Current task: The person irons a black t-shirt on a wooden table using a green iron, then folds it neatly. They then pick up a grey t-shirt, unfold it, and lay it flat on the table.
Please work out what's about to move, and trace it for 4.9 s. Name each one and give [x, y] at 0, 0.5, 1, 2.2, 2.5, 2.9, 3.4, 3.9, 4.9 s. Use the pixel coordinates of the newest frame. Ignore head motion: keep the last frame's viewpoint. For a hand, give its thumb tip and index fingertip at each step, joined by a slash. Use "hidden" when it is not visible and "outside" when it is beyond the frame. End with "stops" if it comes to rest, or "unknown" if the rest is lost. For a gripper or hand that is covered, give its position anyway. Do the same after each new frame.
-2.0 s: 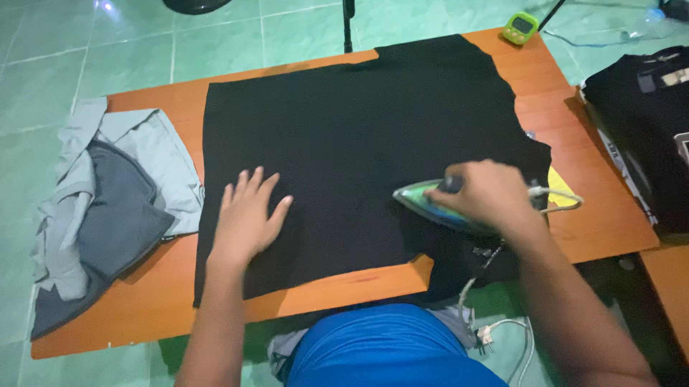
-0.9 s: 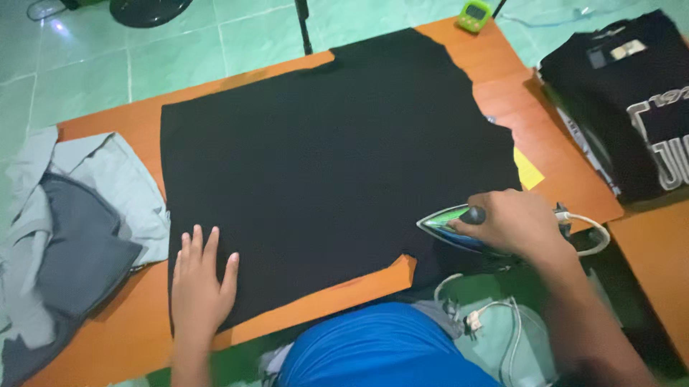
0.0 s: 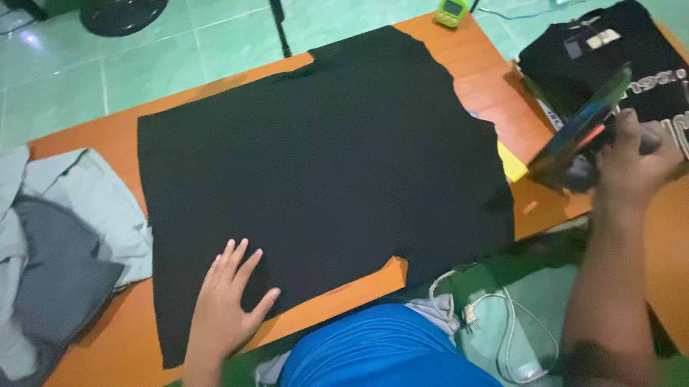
black t-shirt: [321, 178] [321, 178] [336, 182] [342, 187] [366, 213] [357, 201] [362, 199] [360, 198] [361, 210]
green iron: [587, 140] [586, 121] [560, 136] stops
left hand: [275, 288]/[256, 249] [271, 317]/[270, 287] [265, 285]/[262, 280] outside/[150, 337] outside/[161, 365] [128, 337]/[139, 333] [161, 274]/[172, 273] [157, 323]/[161, 319] [162, 356]/[161, 362]
right hand: [623, 121]/[621, 138] [625, 124]/[627, 124] [409, 262]/[421, 221] [553, 230]/[533, 219] [510, 198]/[510, 187] [477, 153]/[491, 137] [473, 156]/[488, 128] [525, 184]/[534, 159] [532, 220]/[526, 201]

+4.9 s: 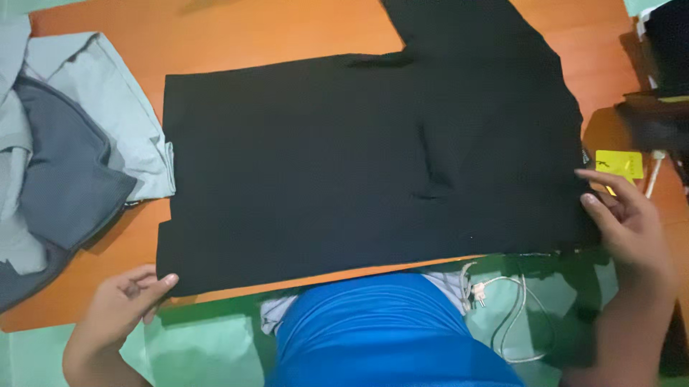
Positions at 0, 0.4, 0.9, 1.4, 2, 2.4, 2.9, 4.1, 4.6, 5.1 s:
black t-shirt: [388, 159] [383, 137] [383, 151] [375, 157] [372, 159] [365, 167] [373, 155] [388, 159] [389, 168] [381, 172]
left hand: [170, 280]/[169, 285] [166, 244]/[163, 253] [162, 245]/[172, 243] [171, 245]/[164, 219] [168, 248]/[164, 230] [158, 244]/[152, 244] [153, 246]/[148, 242] [167, 233]/[157, 228] [182, 236]/[160, 227] [232, 244]/[213, 203]
right hand: [585, 198]/[584, 176] [608, 153]/[592, 140] [585, 183]/[589, 164] [500, 143]/[501, 121] [500, 92]/[509, 81] [484, 100]/[483, 74] [431, 201]/[438, 147] [403, 281]/[396, 261] [368, 277]/[346, 246] [442, 162]/[452, 110]

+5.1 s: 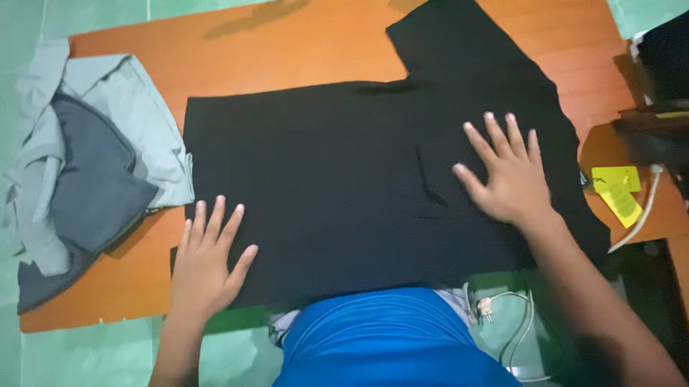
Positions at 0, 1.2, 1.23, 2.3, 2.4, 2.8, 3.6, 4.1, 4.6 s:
left hand: [250, 247]/[235, 207] [435, 162]/[434, 146] [437, 164]/[438, 147] [443, 225]/[443, 209] [444, 218]/[442, 200] [434, 214]/[440, 201] [433, 207]/[438, 200] [443, 226]/[460, 197] [451, 235]/[457, 197]
right hand: [450, 175]/[460, 128] [538, 130]/[548, 112] [542, 133]/[552, 113] [472, 202]/[478, 170] [497, 196]/[509, 164] [506, 199]/[528, 167] [445, 203]/[468, 162] [443, 214]/[465, 164] [455, 222]/[476, 154]

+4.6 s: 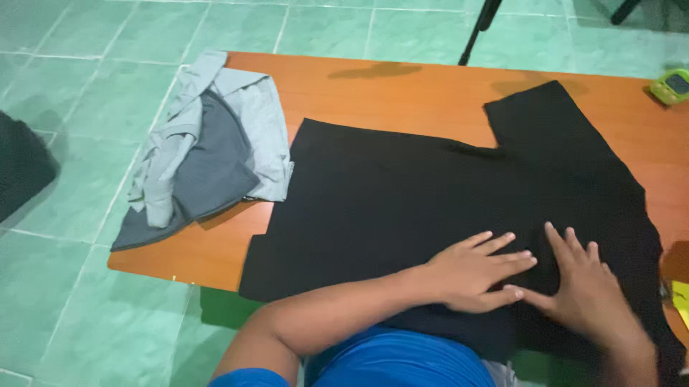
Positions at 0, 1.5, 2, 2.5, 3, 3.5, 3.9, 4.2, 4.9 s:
black t-shirt: [468, 226] [460, 218] [466, 254] [460, 266] [452, 262] [454, 261] [454, 260] [454, 258] [456, 248]
left hand: [517, 297]/[530, 261] [311, 116]/[312, 108] [282, 203]/[283, 194] [275, 227]/[275, 216] [285, 186]/[266, 195] [292, 178]/[280, 162] [289, 174]/[289, 162] [278, 166]/[278, 157] [284, 150]/[284, 145]
right hand: [518, 287]/[556, 225] [626, 105]/[636, 101] [651, 325]/[640, 316] [642, 356]/[632, 340] [675, 237]/[686, 241] [662, 228]/[665, 233] [669, 230]/[674, 231] outside [676, 209]/[685, 209]

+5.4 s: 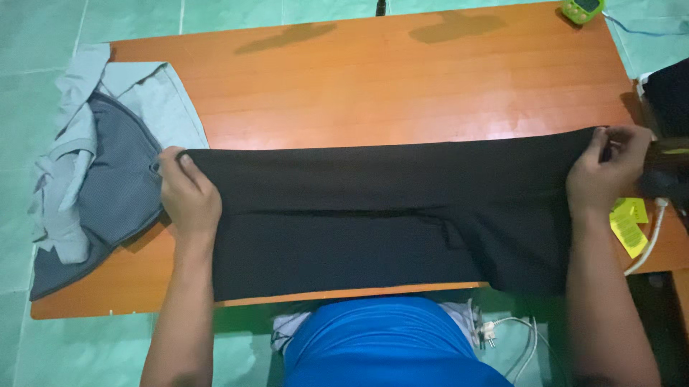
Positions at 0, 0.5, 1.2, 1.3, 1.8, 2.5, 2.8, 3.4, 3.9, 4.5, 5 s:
black t-shirt: [401, 215] [405, 220] [403, 225] [400, 226] [394, 229] [398, 228] [395, 231] [390, 232] [391, 232] [400, 228] [402, 231]
left hand: [188, 157]/[186, 150] [198, 157]/[196, 149] [321, 198]/[307, 156] [360, 200]/[353, 158] [372, 192]/[366, 152] [332, 170]/[327, 156] [331, 169]/[308, 160] [270, 158]/[227, 168] [257, 142]/[216, 158] [347, 181]/[334, 142] [375, 209]/[376, 160]
right hand: [599, 142]/[604, 141] [597, 143]/[604, 143] [469, 183]/[475, 143] [425, 192]/[427, 151] [400, 203]/[400, 159] [403, 207]/[407, 163] [413, 190]/[421, 167] [415, 187]/[423, 165] [415, 188]/[424, 165] [417, 193]/[423, 160] [415, 195]/[419, 154]

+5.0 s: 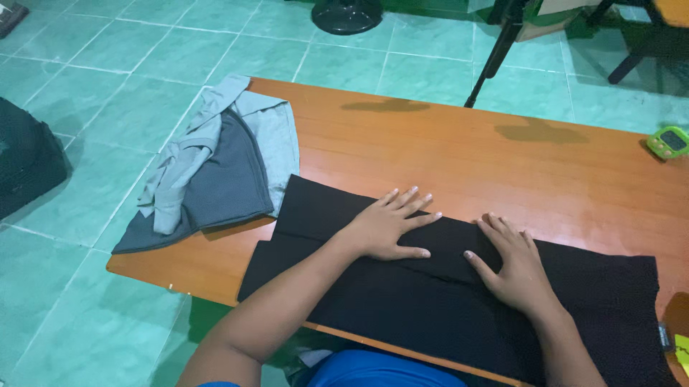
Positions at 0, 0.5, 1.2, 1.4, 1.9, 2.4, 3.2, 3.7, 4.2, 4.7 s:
black t-shirt: [444, 288] [444, 285] [447, 287] [447, 288] [447, 288] [447, 288] [447, 288] [447, 288] [447, 288] [439, 271]
left hand: [427, 258]/[439, 214] [424, 265]/[436, 209] [335, 213]/[323, 169] [335, 213]/[323, 169] [335, 213]/[323, 170] [335, 213]/[323, 171] [335, 212]/[323, 170] [335, 212]/[323, 171] [334, 217]/[337, 182] [516, 337]/[567, 323]
right hand: [467, 257]/[480, 221] [453, 267]/[462, 222] [453, 266]/[462, 225] [453, 266]/[464, 228] [455, 267]/[465, 228] [454, 267]/[465, 229] [454, 267]/[463, 227] [455, 265]/[466, 229] [506, 283]/[513, 247] [577, 357]/[600, 315]

